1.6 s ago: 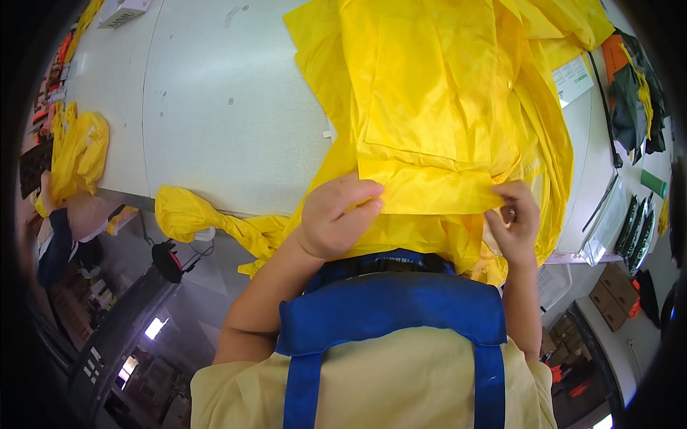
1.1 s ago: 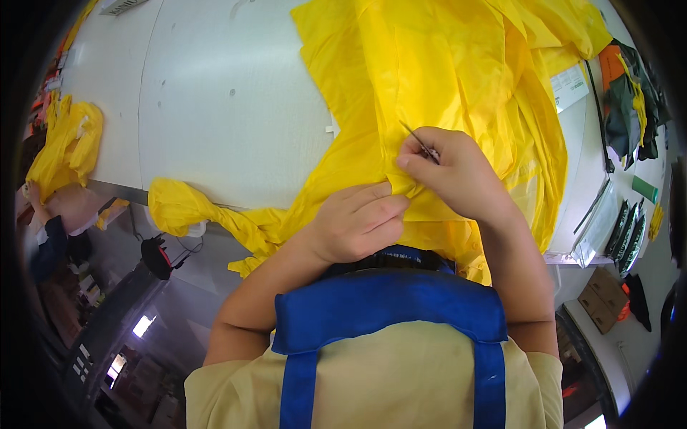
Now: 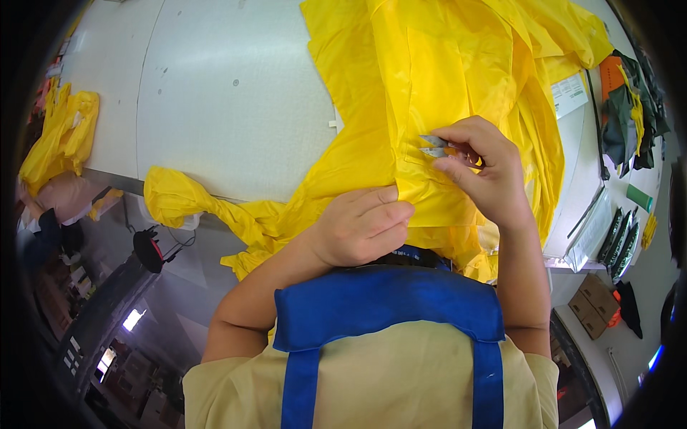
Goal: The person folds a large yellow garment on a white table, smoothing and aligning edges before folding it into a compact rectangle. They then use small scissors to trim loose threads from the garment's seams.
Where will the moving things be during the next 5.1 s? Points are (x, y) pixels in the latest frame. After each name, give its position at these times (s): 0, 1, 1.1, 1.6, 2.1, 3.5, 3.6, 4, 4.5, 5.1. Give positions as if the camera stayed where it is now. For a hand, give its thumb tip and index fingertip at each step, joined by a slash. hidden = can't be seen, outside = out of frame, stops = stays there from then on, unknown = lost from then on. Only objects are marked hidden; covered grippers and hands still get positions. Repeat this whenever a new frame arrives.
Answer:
large yellow rain jacket: (440, 113) (439, 112) (440, 112) (441, 120) (449, 124) (460, 132) (461, 133) (464, 133) (460, 133) (459, 133)
small metal thread snips: (449, 151) (452, 142) (460, 146) (457, 197) (466, 215) (457, 212) (458, 214) (474, 209) (457, 204) (476, 199)
left hand: (400, 224)/(399, 225) (382, 149)/(383, 121) (385, 156)/(392, 133) (413, 180)/(419, 158) (423, 183)/(425, 158) (432, 198)/(437, 182) (434, 200)/(438, 188) (431, 199)/(428, 188) (428, 208)/(422, 177) (423, 202)/(424, 175)
right hand: (436, 163)/(437, 137) (439, 154)/(449, 130) (444, 159)/(450, 136) (436, 175)/(444, 166) (452, 218)/(471, 195) (448, 223)/(463, 203) (445, 221)/(460, 202) (459, 218)/(475, 199) (454, 211)/(465, 189) (471, 210)/(478, 180)

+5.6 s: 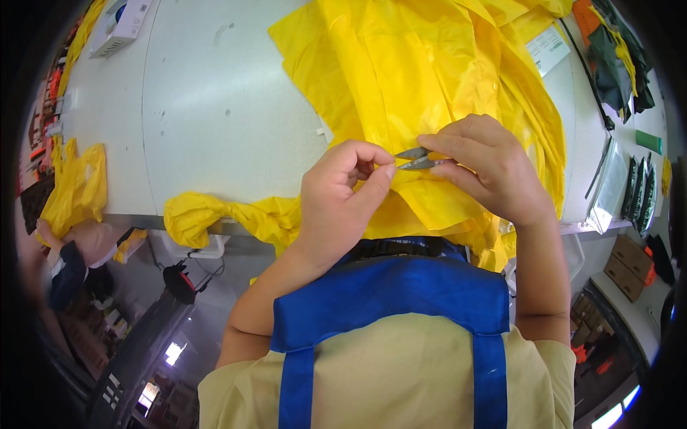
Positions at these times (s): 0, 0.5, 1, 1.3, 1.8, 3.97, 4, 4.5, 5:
large yellow rain jacket: (419, 107) (424, 108) (424, 106) (424, 97) (427, 110) (333, 93) (329, 94) (302, 140) (307, 137)
small metal thread snips: (427, 160) (420, 163) (419, 161) (501, 132) (559, 114) (426, 46) (407, 50) (349, 83) (490, 110)
left hand: (386, 170)/(384, 162) (385, 169)/(382, 163) (383, 169)/(379, 166) (351, 170)/(348, 163) (255, 146)/(255, 133) (318, 171)/(310, 136) (307, 176)/(303, 137) (268, 217)/(287, 184) (254, 219)/(274, 185)
right hand: (439, 173)/(426, 141) (428, 175)/(416, 147) (424, 172)/(416, 149) (495, 109)/(496, 95) (550, 106)/(555, 110) (424, 55)/(410, 34) (409, 59)/(392, 39) (357, 85)/(352, 80) (462, 105)/(453, 108)

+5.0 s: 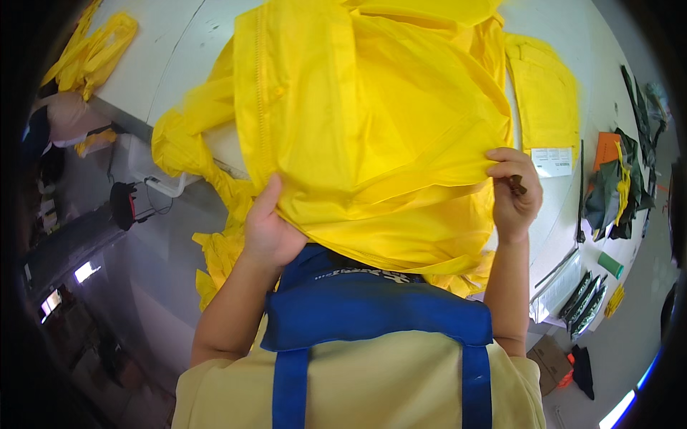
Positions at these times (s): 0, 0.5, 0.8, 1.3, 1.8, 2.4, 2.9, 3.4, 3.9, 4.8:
large yellow rain jacket: (370, 129) (368, 133) (381, 113) (391, 100) (409, 98) (425, 122) (417, 143) (384, 152) (391, 178) (397, 181)
small metal thread snips: (516, 186) (515, 202) (519, 105) (453, 141) (528, 81) (523, 161) (487, 282) (497, 279) (487, 285) (460, 302)
left hand: (271, 174)/(304, 153) (266, 187)/(300, 163) (306, 204)/(318, 194) (309, 183)/(291, 129) (428, 162)/(428, 131) (416, 213)/(439, 209) (404, 252)/(423, 188) (394, 254)/(412, 259) (422, 266)/(422, 276) (431, 275)/(431, 281)
right hand: (496, 172)/(493, 171) (487, 188)/(485, 186) (493, 109)/(489, 96) (454, 121)/(452, 104) (506, 84)/(508, 88) (520, 223)/(504, 203) (465, 257)/(477, 252) (477, 260)/(478, 258) (478, 295)/(490, 298) (450, 307)/(480, 298)

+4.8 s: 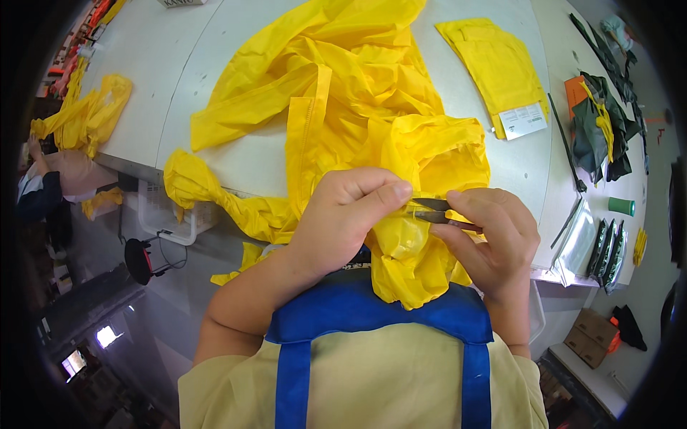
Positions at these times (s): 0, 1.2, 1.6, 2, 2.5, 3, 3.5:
small metal thread snips: (442, 214) (470, 212) (446, 215) (450, 213) (463, 207) (445, 208) (472, 200)
left hand: (402, 189)/(410, 205) (409, 195)/(421, 207) (410, 197)/(422, 211) (408, 189)/(424, 204) (408, 185)/(423, 200) (410, 184)/(426, 200) (413, 167)/(426, 180)
right hand: (438, 226)/(457, 202) (452, 228)/(475, 201) (442, 228)/(461, 204) (447, 221)/(464, 202) (447, 223)/(469, 194) (436, 220)/(455, 193) (449, 200)/(456, 157)

